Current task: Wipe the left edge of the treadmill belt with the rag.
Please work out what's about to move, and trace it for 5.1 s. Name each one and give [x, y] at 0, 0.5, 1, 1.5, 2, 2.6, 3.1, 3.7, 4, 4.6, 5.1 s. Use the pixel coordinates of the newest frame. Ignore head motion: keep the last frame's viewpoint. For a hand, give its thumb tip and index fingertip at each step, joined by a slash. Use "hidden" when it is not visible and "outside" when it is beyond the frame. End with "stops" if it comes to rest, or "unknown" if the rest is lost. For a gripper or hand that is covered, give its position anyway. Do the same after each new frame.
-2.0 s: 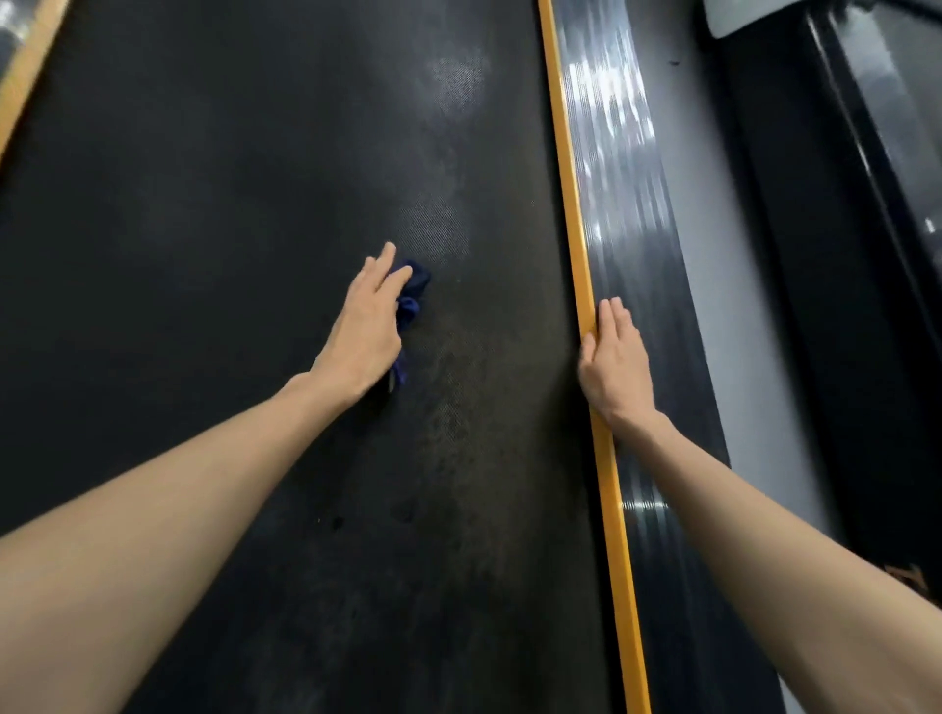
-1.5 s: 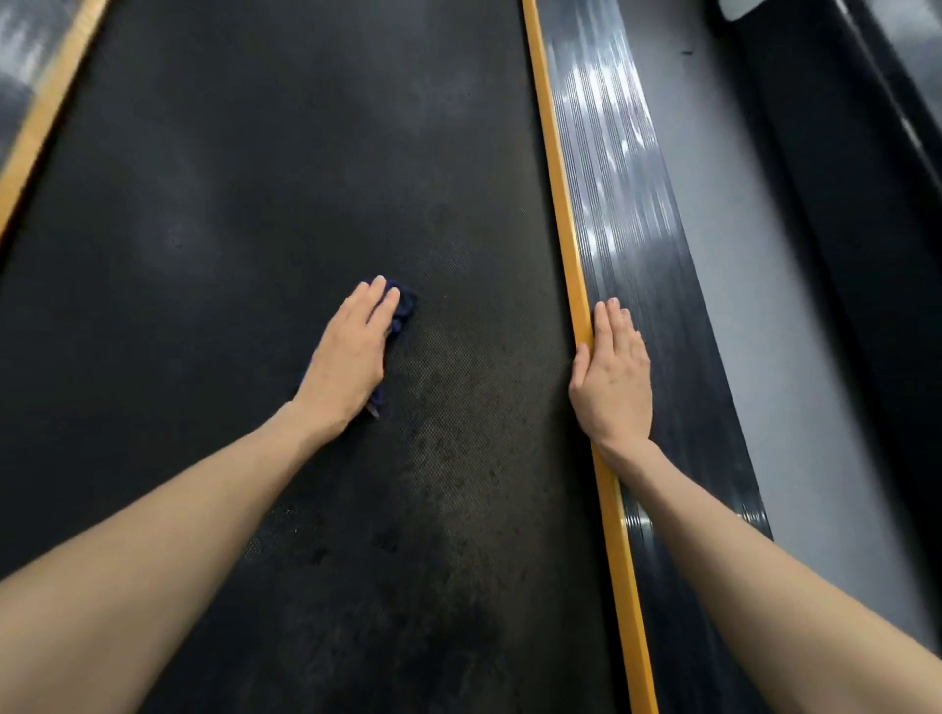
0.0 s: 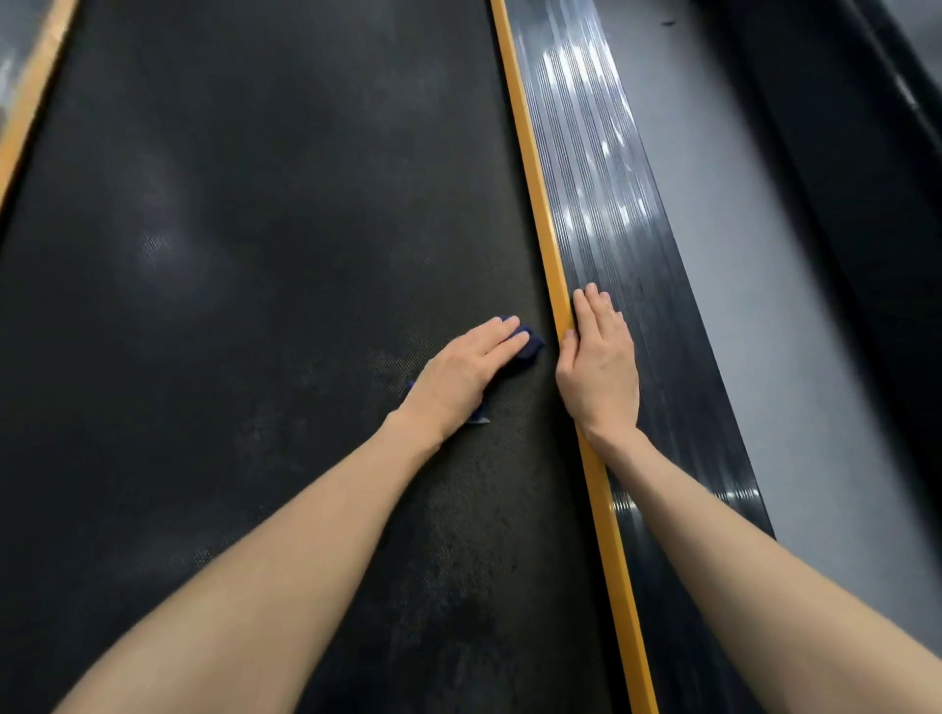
blue rag: [500, 365] [491, 420] [506, 408] [441, 374] [426, 394] [445, 406] [446, 388] [501, 457] [492, 383] [481, 401] [501, 400]
left hand: [482, 368]/[517, 328] [490, 413]/[517, 378] [497, 407]/[503, 398] [450, 404]/[477, 381] [452, 411]/[463, 359] [477, 431]/[514, 402] [477, 410]/[509, 384] [508, 486]/[558, 474] [467, 389]/[500, 350] [502, 413]/[530, 393] [493, 417]/[519, 397]
right hand: [572, 326]/[585, 285] [571, 328]/[583, 287] [567, 330]/[583, 289] [567, 329]/[581, 287] [565, 327]/[581, 288] [569, 331]/[582, 290] [568, 332]/[580, 290] [617, 387]/[618, 344] stops

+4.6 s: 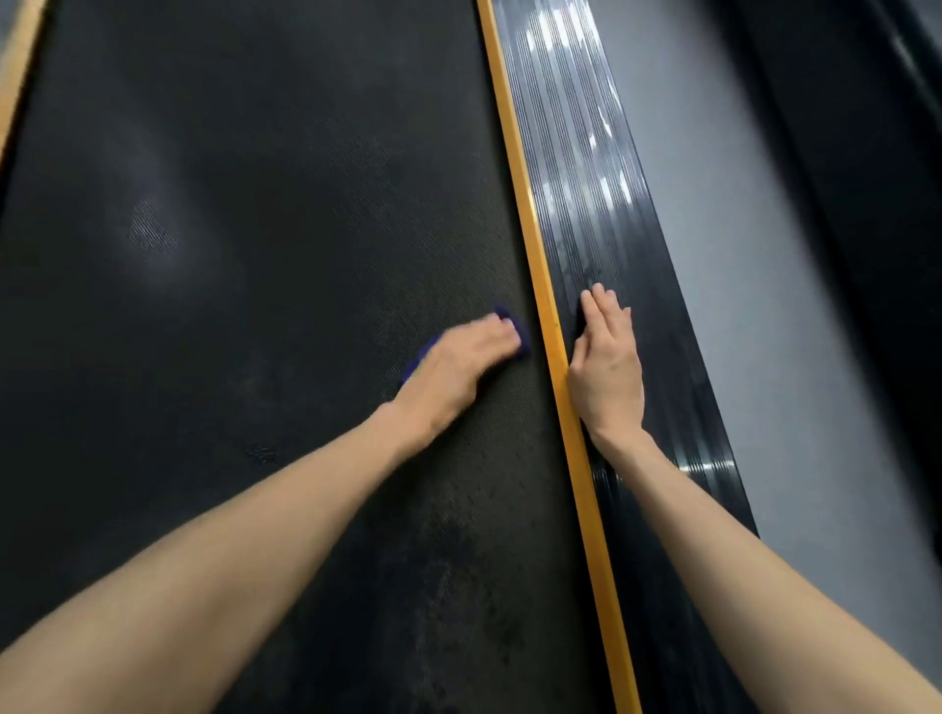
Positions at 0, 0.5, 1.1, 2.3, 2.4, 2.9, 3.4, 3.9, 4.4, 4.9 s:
blue rag: [459, 345] [479, 344] [458, 456] [450, 429] [442, 410] [452, 402] [435, 409] [375, 410] [356, 401] [316, 387]
left hand: [478, 354]/[505, 337] [471, 360]/[496, 342] [494, 465]/[526, 444] [462, 453]/[505, 428] [452, 434]/[498, 411] [475, 431]/[514, 395] [458, 435]/[495, 393] [426, 389]/[428, 362] [389, 379]/[401, 350] [333, 432]/[364, 352]

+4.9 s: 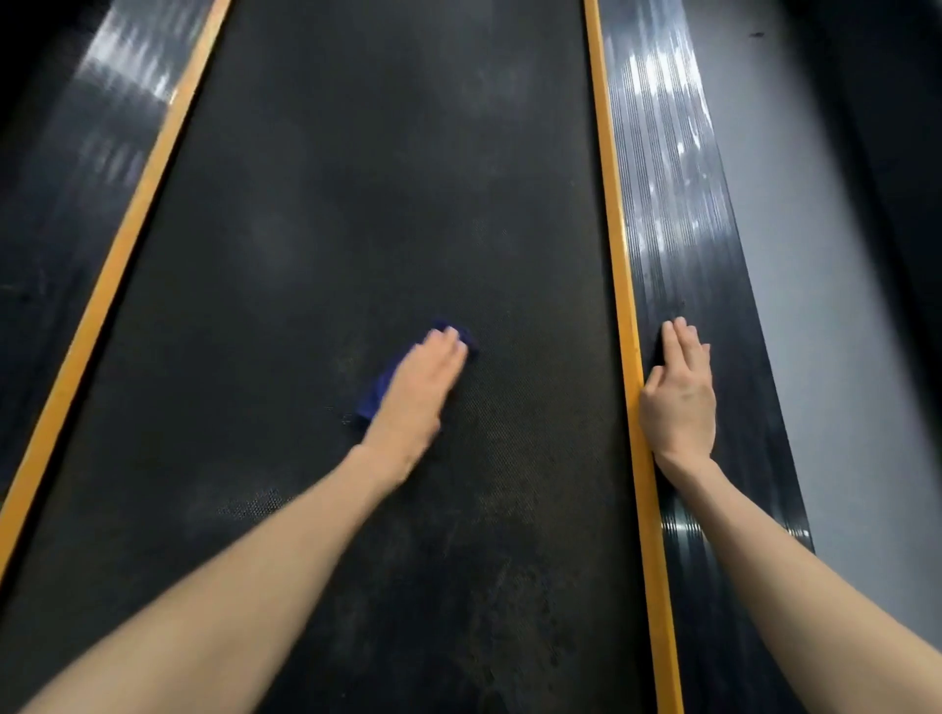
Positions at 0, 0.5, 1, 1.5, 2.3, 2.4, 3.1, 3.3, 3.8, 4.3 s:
blue rag: [406, 374] [354, 385] [290, 424] [272, 417] [547, 442] [558, 439] [564, 426] [561, 304] [543, 351] [546, 337]
left hand: [414, 417]/[453, 349] [370, 396]/[392, 346] [297, 439]/[308, 376] [279, 443]/[272, 373] [581, 457]/[614, 440] [563, 460]/[623, 454] [549, 424]/[599, 437] [535, 316]/[592, 294] [549, 382]/[600, 364] [542, 347]/[587, 308]

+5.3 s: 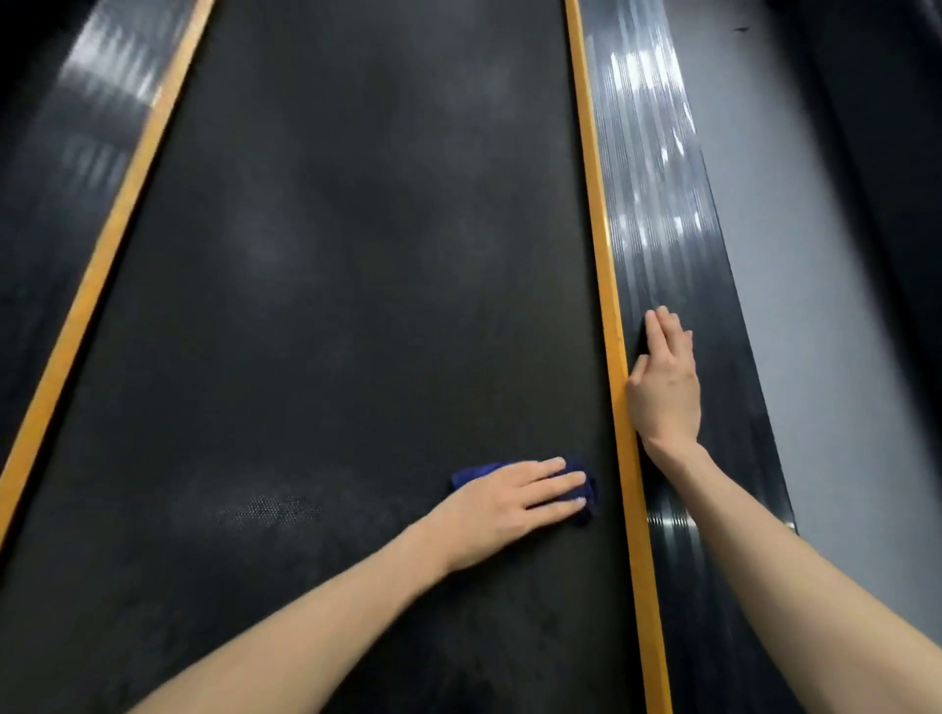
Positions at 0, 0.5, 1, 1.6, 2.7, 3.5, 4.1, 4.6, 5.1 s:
blue rag: [527, 486] [360, 344] [273, 438] [253, 525] [107, 582] [150, 510] [251, 482] [337, 463] [200, 526]
left hand: [530, 516]/[571, 501] [382, 372]/[387, 326] outside outside outside outside outside outside outside
right hand: [650, 351]/[658, 307] [380, 362]/[375, 314] [273, 429]/[273, 375] [263, 523]/[239, 457] [91, 549]/[11, 532] [144, 498]/[105, 478] [252, 486]/[233, 445] [347, 473]/[333, 427] [214, 521]/[183, 481]

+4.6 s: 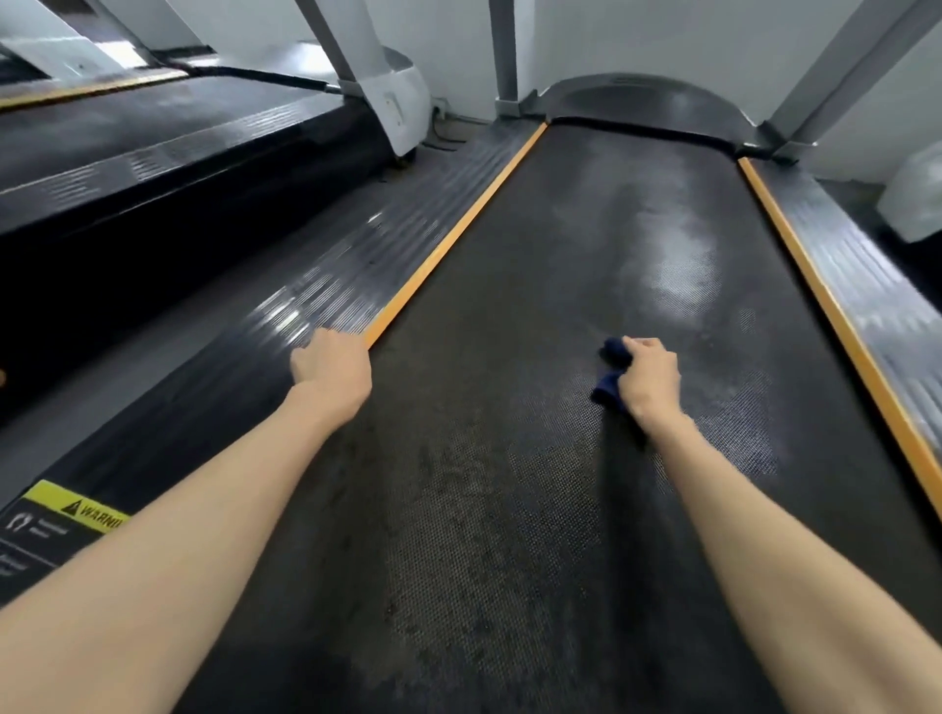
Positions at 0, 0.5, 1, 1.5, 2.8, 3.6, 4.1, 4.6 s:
blue rag: [612, 374] [496, 386] [422, 397] [441, 401] [500, 414] [501, 408] [437, 399] [393, 387]
left hand: [338, 367]/[346, 353] [332, 381]/[356, 348] [278, 418]/[313, 382] [289, 421]/[311, 375] [285, 417]/[308, 374] [280, 428]/[311, 391] [263, 451]/[284, 415] [267, 456]/[286, 414]
right hand: [626, 379]/[619, 343] [515, 380]/[501, 345] [440, 388]/[413, 356] [455, 377]/[434, 360] [506, 417]/[489, 385] [516, 404]/[502, 369] [454, 384]/[428, 358] [400, 380]/[381, 355]

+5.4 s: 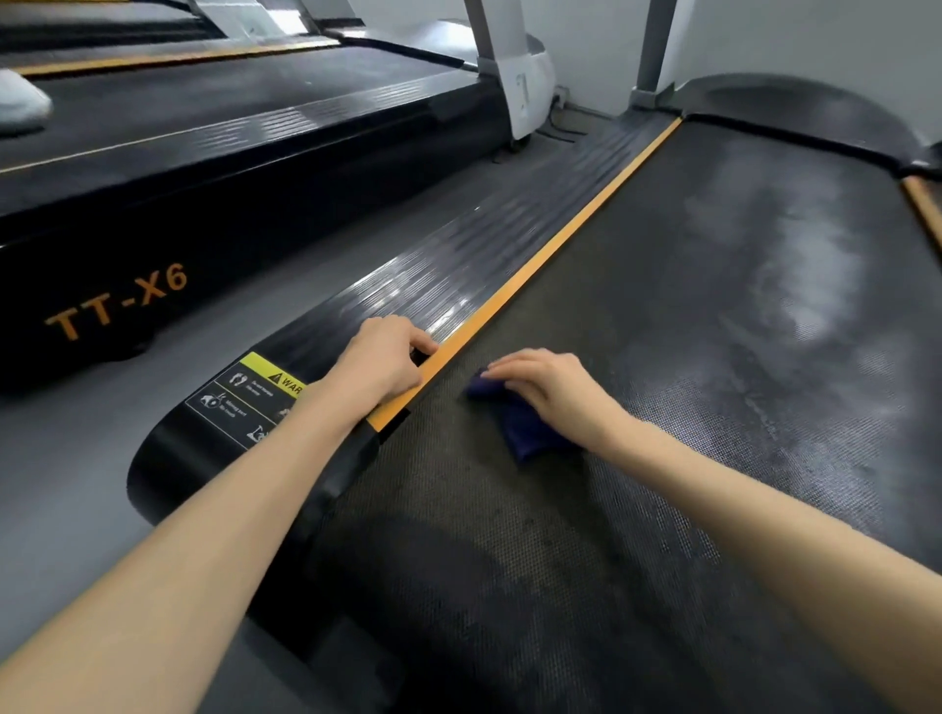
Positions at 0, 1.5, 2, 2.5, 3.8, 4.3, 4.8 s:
blue rag: [521, 418] [540, 396] [461, 505] [461, 494] [659, 436] [702, 480] [515, 627]
left hand: [416, 367]/[438, 334] [393, 378]/[418, 356] [388, 378]/[418, 352] [390, 377]/[417, 351] [484, 363]/[507, 349] [560, 372]/[586, 360] [478, 365]/[505, 353]
right hand: [516, 380]/[490, 374] [554, 357]/[534, 340] [433, 483]/[422, 480] [441, 466]/[430, 460] [667, 441]/[655, 399] [711, 485]/[695, 442] [531, 577]/[473, 529]

